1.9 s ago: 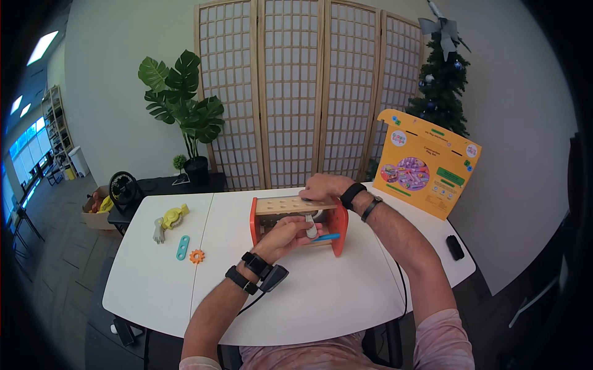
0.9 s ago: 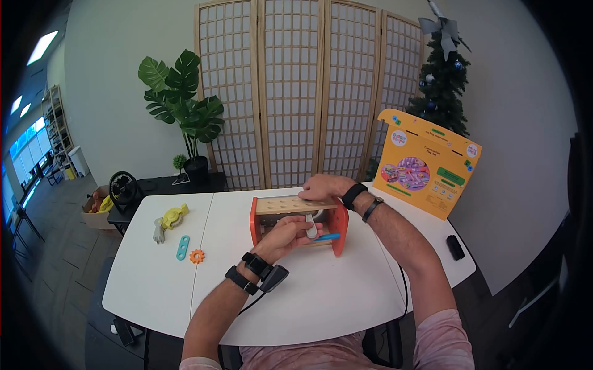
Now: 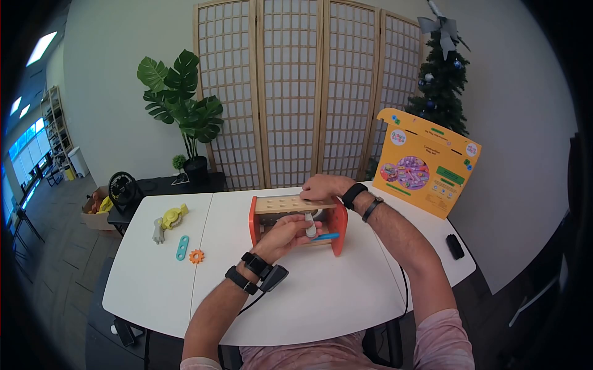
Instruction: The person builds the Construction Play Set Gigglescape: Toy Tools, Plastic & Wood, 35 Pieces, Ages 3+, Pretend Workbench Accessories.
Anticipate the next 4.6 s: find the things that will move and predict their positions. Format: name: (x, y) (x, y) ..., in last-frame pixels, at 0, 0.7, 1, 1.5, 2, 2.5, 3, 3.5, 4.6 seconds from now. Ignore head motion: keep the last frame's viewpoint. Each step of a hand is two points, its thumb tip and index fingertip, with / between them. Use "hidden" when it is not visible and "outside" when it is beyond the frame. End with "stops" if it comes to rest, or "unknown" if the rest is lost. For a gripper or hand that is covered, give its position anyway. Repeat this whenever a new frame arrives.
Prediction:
gray toy wrench: (310, 226) (310, 226) (308, 242) (345, 272) (411, 247) stops
left hand: (311, 218)/(315, 217) (310, 226)/(315, 223) (305, 254)/(311, 249) (313, 299)/(323, 272) (231, 281)/(233, 273) (239, 211)/(238, 220) (253, 225)/(257, 223) (260, 261)/(257, 246) (240, 260)/(240, 250)
right hand: (301, 195)/(308, 195) (299, 181)/(315, 185) (327, 217)/(332, 223) (345, 283)/(338, 268) (413, 257)/(418, 253) (356, 211)/(355, 223) (345, 221)/(338, 229) (336, 254)/(339, 235) (345, 261)/(338, 243)

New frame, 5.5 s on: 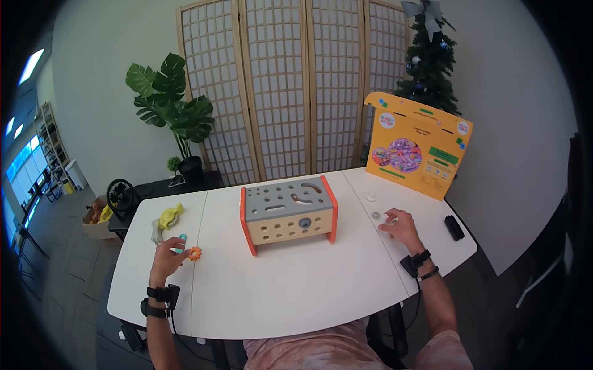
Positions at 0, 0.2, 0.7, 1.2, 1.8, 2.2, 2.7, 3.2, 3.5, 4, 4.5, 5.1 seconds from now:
orange toy gear: (195, 253) (195, 253) (198, 256) (226, 245) (277, 232) stops
white toy bolt: (385, 218) (385, 218) (372, 221) (358, 226) (313, 242) (283, 240) (280, 238) (279, 234) stops
left hand: (188, 249)/(184, 242) (193, 254)/(187, 242) (200, 261)/(191, 250) (222, 245)/(219, 237) (268, 231)/(268, 225) (272, 227)/(273, 220) (263, 215)/(261, 202) stops
right hand: (380, 225)/(385, 216) (381, 223)/(383, 218) (373, 220)/(372, 213) (359, 225)/(354, 218) (317, 252)/(307, 239) (285, 250)/(278, 238) (279, 241)/(274, 227) (281, 239)/(286, 202) (279, 236)/(282, 204) (280, 234)/(281, 205) (284, 244)/(283, 222) (320, 250)/(331, 252)

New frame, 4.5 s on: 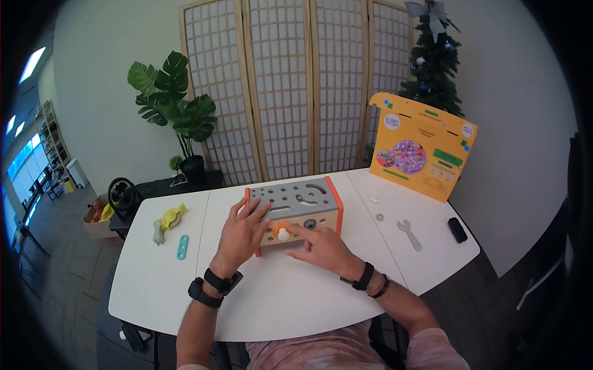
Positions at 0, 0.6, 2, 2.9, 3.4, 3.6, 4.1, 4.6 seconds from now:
short white toy screw: (374, 199) (374, 199) hidden (326, 193) stops
right hand: (289, 247)/(288, 225) (325, 253)/(335, 254) (380, 204)/(375, 201) (327, 191)/(325, 183) (326, 196)/(328, 190) (323, 198)/(329, 191) (326, 200)/(328, 187) (328, 201)/(329, 187)

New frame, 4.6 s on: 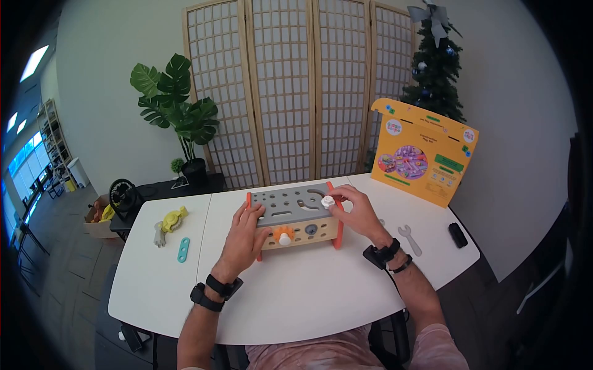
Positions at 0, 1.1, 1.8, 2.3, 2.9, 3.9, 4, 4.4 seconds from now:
yellow and gray toy saw: (170, 222) (170, 222) (170, 222) (170, 222) (170, 222) (171, 220) (173, 224) (180, 181)
left hand: (268, 229)/(261, 207) (269, 229)/(262, 207) (269, 229)/(261, 208) (268, 229)/(261, 207) (263, 233)/(256, 203) (166, 231)/(153, 228) (164, 232)/(151, 228) (185, 196)/(184, 188)
right hand: (329, 206)/(331, 193) (327, 207)/(330, 196) (327, 207)/(331, 196) (327, 207)/(331, 195) (332, 218)/(333, 192) stops

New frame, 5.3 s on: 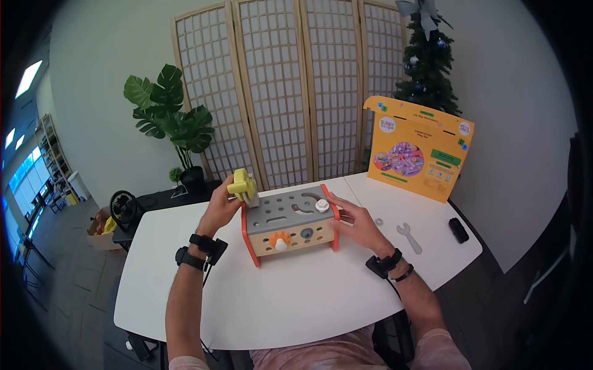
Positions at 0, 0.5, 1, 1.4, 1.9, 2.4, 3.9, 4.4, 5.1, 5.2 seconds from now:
yellow and gray toy saw: (245, 187) (247, 192) (255, 191) stops
teal three-hole strip: (182, 259) (182, 259) (182, 259) (182, 259) (183, 261) (197, 254) (269, 222) stops
gray toy nut: (379, 222) (379, 222) (379, 222) (379, 222) (379, 222) (379, 222) (379, 222) (349, 232) (299, 247) (300, 249)
left hand: (245, 196)/(246, 176) (247, 201)/(247, 186) (252, 206)/(243, 199) (250, 205)/(242, 202) (198, 251)/(186, 238) (193, 258)/(184, 254) (258, 231)/(252, 216) (238, 259)/(229, 254) (264, 296)/(255, 286) (264, 296)/(255, 286)

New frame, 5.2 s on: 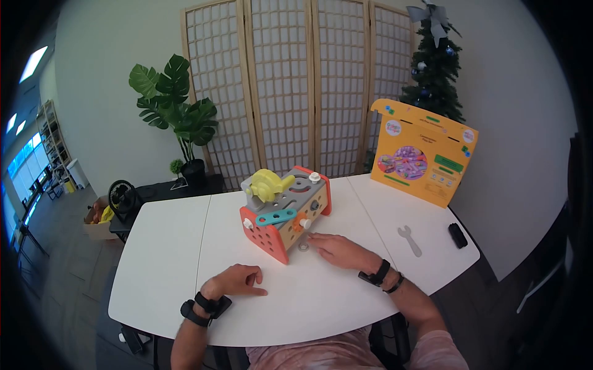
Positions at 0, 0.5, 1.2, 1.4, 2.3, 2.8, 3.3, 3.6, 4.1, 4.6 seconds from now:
gray toy wrench: (410, 240) (395, 241) (374, 240) (369, 240) (337, 236) (312, 231) stops
right hand: (319, 249)/(309, 241) (402, 229)/(398, 228) (355, 228)/(360, 223) (356, 222)/(364, 221) (350, 238)/(349, 235) (324, 235)/(321, 233) (326, 235)/(321, 230) (329, 228)/(328, 223) (336, 216)/(337, 212) (323, 235)/(319, 233)

